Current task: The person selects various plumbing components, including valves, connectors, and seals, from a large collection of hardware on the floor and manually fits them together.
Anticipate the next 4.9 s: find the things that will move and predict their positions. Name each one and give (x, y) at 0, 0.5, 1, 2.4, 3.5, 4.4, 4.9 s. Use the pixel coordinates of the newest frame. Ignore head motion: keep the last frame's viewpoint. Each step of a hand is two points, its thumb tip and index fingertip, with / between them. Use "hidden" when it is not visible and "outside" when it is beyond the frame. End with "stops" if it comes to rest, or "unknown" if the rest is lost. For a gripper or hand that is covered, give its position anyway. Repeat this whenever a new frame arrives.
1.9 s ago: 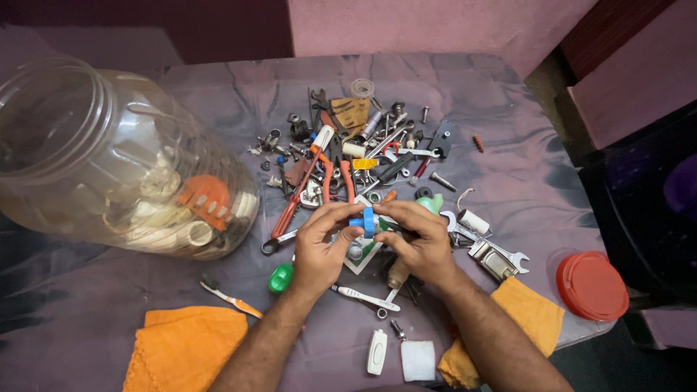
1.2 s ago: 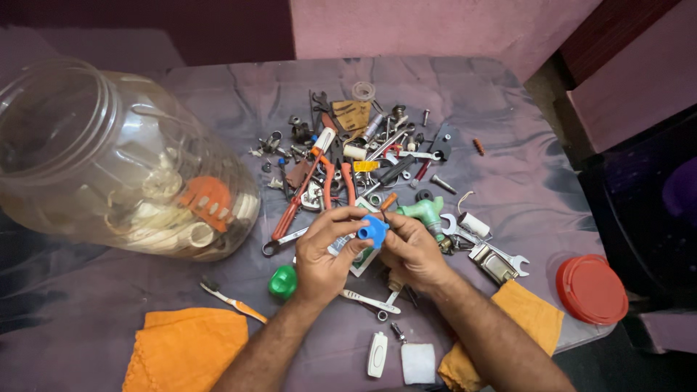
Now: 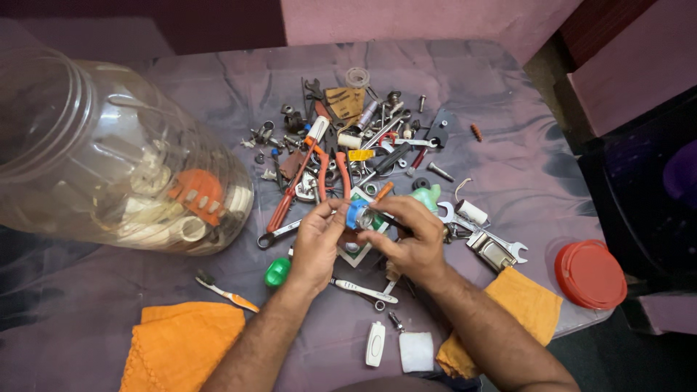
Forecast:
left hand: (343, 207)/(355, 205) (364, 229)/(358, 199) (345, 213)/(366, 201) (356, 214)/(360, 194) (352, 210)/(357, 192) (357, 213)/(359, 193) (356, 213)/(359, 193)
right hand: (365, 238)/(379, 204) (371, 231)/(374, 202) (368, 236)/(377, 205) (367, 222)/(376, 199) (405, 222)/(386, 206) (408, 216)/(392, 195) (389, 222)/(377, 195)

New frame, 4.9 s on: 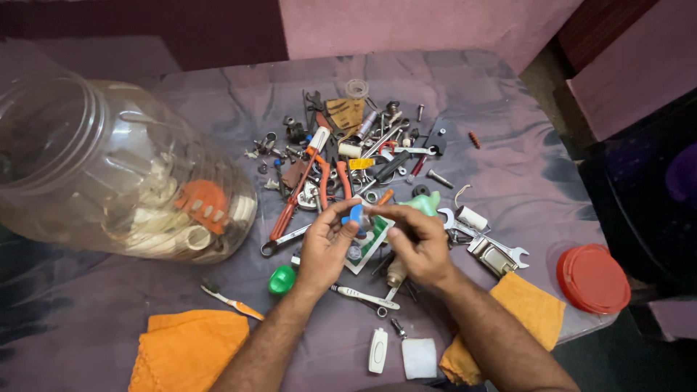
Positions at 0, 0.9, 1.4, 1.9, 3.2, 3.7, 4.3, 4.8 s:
threaded metal connector ring: (365, 220) (367, 220) (368, 221) (368, 221) (382, 227) (414, 197) (412, 194) (410, 193)
left hand: (356, 222)/(359, 202) (358, 222)/(362, 202) (359, 222)/(361, 201) (354, 220)/(360, 201) (353, 217)/(369, 207) (337, 209)/(364, 201) (360, 224)/(370, 218) (358, 224)/(364, 193)
right hand: (389, 229)/(376, 204) (369, 234)/(372, 206) (373, 233)/(371, 210) (373, 231)/(374, 203) (376, 238)/(382, 216) (402, 207)/(406, 187) (414, 200)/(404, 186) (409, 199)/(404, 185)

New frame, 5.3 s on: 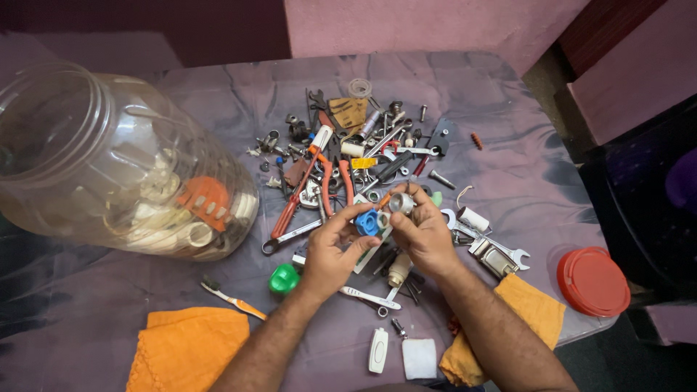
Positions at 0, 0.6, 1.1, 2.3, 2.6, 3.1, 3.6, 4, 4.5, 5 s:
threaded metal connector ring: (401, 203) (388, 212) (392, 204) (374, 220) (376, 218) (379, 216) (369, 224) (371, 226) stops
small white seal ring: (384, 219) (371, 221) (364, 220) (361, 218) (362, 218) (363, 220) hidden hidden hidden hidden
left hand: (377, 240)/(370, 206) (369, 232)/(370, 206) (368, 233)/(367, 206) (367, 234)/(360, 200) (368, 233)/(361, 204) (366, 232)/(361, 205) (364, 238)/(358, 204) (361, 240)/(363, 209) (363, 234)/(363, 210) (360, 224)/(371, 224)
right hand: (396, 213)/(395, 193) (380, 225)/(385, 201) (384, 220)/(388, 190) (378, 234)/(376, 201) (379, 234)/(377, 200) (381, 228)/(381, 197) (371, 239)/(367, 207) (372, 241)/(378, 211) (374, 241)/(375, 215) (379, 241)/(376, 222)

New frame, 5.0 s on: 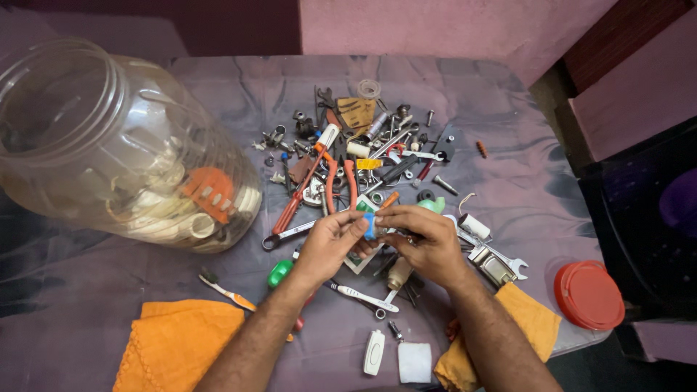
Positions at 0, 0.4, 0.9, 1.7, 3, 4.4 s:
blue plastic valve body: (369, 225) (370, 224) (367, 225) (369, 222) (371, 220) (412, 191)
threaded metal connector ring: (380, 228) (381, 224) (380, 228) (382, 226) (383, 227) (410, 200)
left hand: (365, 222)/(376, 223) (365, 222)/(375, 216) (361, 215)/(374, 224) (365, 221)/(375, 224) (371, 232)/(378, 210) (396, 189)/(418, 181)
right hand: (384, 240)/(382, 221) (383, 237)/(383, 211) (385, 240)/(382, 214) (387, 238)/(385, 216) (384, 242)/(394, 210) (503, 259)/(492, 261)

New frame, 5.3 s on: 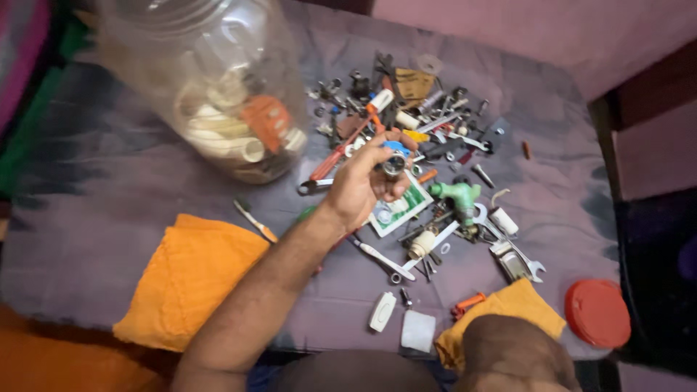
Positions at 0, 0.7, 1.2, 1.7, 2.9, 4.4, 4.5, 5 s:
blue plastic valve body: (396, 149) (384, 154) (397, 153) (406, 165) (419, 166) (410, 170) stops
threaded metal connector ring: (393, 164) (381, 167) (400, 165) (417, 169) (429, 169) (419, 172) stops
left hand: (384, 151)/(405, 147) (381, 148)/(395, 149) (386, 153)/(408, 152) (409, 181)/(412, 153) (408, 171)/(411, 151) (396, 172)/(401, 163) (397, 172)/(402, 164) (407, 171)/(417, 159)
right hand: (499, 316)/(477, 295) (453, 216)/(456, 188) (408, 190)/(418, 158) (416, 182)/(428, 157) stops

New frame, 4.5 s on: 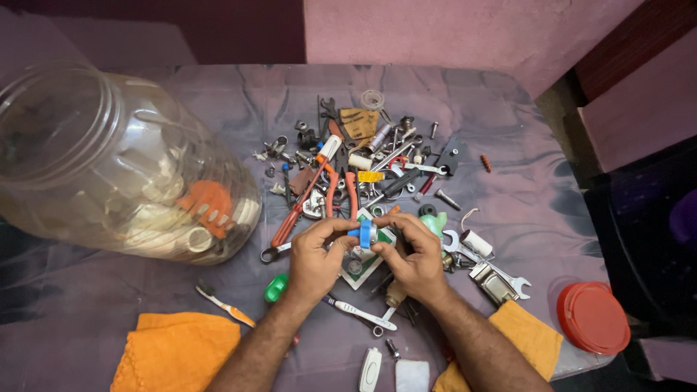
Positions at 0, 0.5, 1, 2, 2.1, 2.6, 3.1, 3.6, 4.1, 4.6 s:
blue plastic valve body: (364, 233) (363, 232) (363, 234) (365, 239) (362, 243) (364, 241) (366, 239) (365, 240) (362, 241) (153, 161)
threaded metal connector ring: (374, 233) (371, 236) (371, 238) (368, 239) (363, 241) (364, 241) (365, 238) (367, 240) (361, 241) (134, 186)
left hand: (352, 236)/(355, 226) (359, 237)/(369, 218) (359, 243)/(366, 221) (360, 245)/(365, 229) (358, 238)/(363, 229) (364, 256)/(366, 226) (365, 252)/(366, 224) (360, 245)/(364, 225) (363, 258)/(363, 229) (188, 192)/(112, 163)
right hand: (373, 246)/(379, 221) (373, 249)/(378, 222) (372, 251)/(378, 225) (374, 257)/(380, 237) (376, 254)/(382, 251) (374, 255)/(375, 228) (373, 257)/(375, 224) (373, 255)/(376, 233) (374, 255)/(374, 235) (379, 238)/(383, 208)

